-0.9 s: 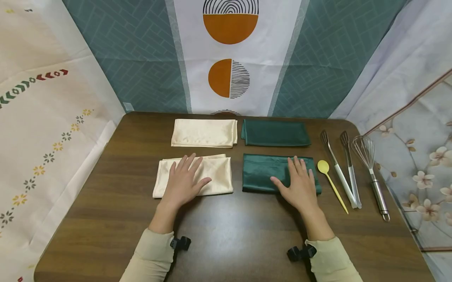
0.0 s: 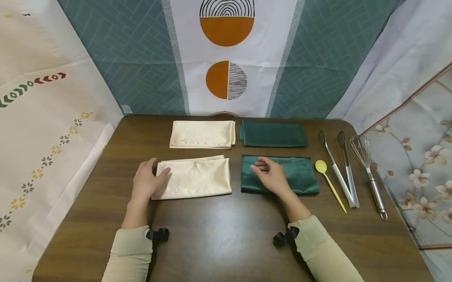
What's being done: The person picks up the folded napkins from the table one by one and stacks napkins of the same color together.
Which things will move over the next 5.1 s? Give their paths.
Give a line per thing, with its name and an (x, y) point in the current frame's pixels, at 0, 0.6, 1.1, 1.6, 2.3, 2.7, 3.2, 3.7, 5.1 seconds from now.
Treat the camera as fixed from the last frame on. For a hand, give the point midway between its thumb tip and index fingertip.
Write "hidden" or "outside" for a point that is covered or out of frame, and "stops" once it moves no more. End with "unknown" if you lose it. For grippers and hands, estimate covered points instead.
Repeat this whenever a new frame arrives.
folded cream satin napkin: (192, 178) (199, 178) (201, 176) (203, 171) (206, 168) (204, 165) (205, 166) (206, 157) (205, 136)
left hand: (160, 163) (166, 169) (173, 170) (173, 163) (178, 172) (178, 168) (178, 172) (176, 162) (175, 137)
right hand: (251, 163) (230, 172) (228, 177) (234, 173) (227, 168) (228, 167) (231, 173) (231, 162) (230, 140)

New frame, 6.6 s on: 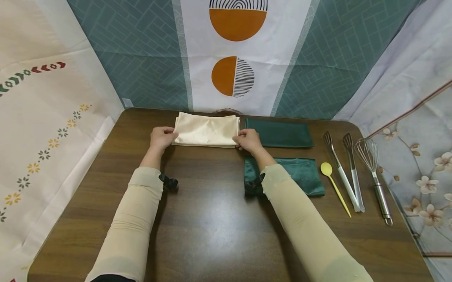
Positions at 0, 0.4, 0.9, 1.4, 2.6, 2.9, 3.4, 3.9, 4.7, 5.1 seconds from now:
folded dark green satin napkin: (283, 176) (283, 176) (283, 176) (283, 176) (283, 176) (283, 176) (279, 179) (275, 175) (272, 172) (274, 168)
left hand: (173, 131) (173, 132) (171, 127) (200, 140) (235, 158) (245, 160) (248, 167) (243, 165) (242, 162) (243, 161)
right hand: (232, 137) (232, 137) (241, 136) (258, 139) (307, 157) (307, 158) (299, 167) (295, 166) (301, 173) (296, 169)

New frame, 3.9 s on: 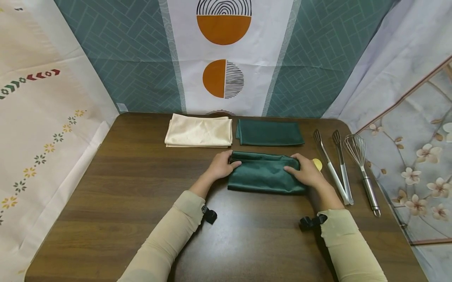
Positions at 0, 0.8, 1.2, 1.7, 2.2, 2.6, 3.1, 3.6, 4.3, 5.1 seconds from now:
folded dark green satin napkin: (266, 172) (263, 170) (265, 166) (265, 166) (265, 164) (267, 156) (268, 143) (269, 134) (270, 132) (271, 130)
left hand: (235, 164) (234, 161) (235, 160) (237, 165) (235, 165) (240, 153) (241, 142) (243, 130) (244, 125) (245, 125)
right hand: (286, 164) (291, 170) (286, 166) (286, 162) (285, 163) (289, 156) (289, 140) (292, 129) (293, 125) (292, 125)

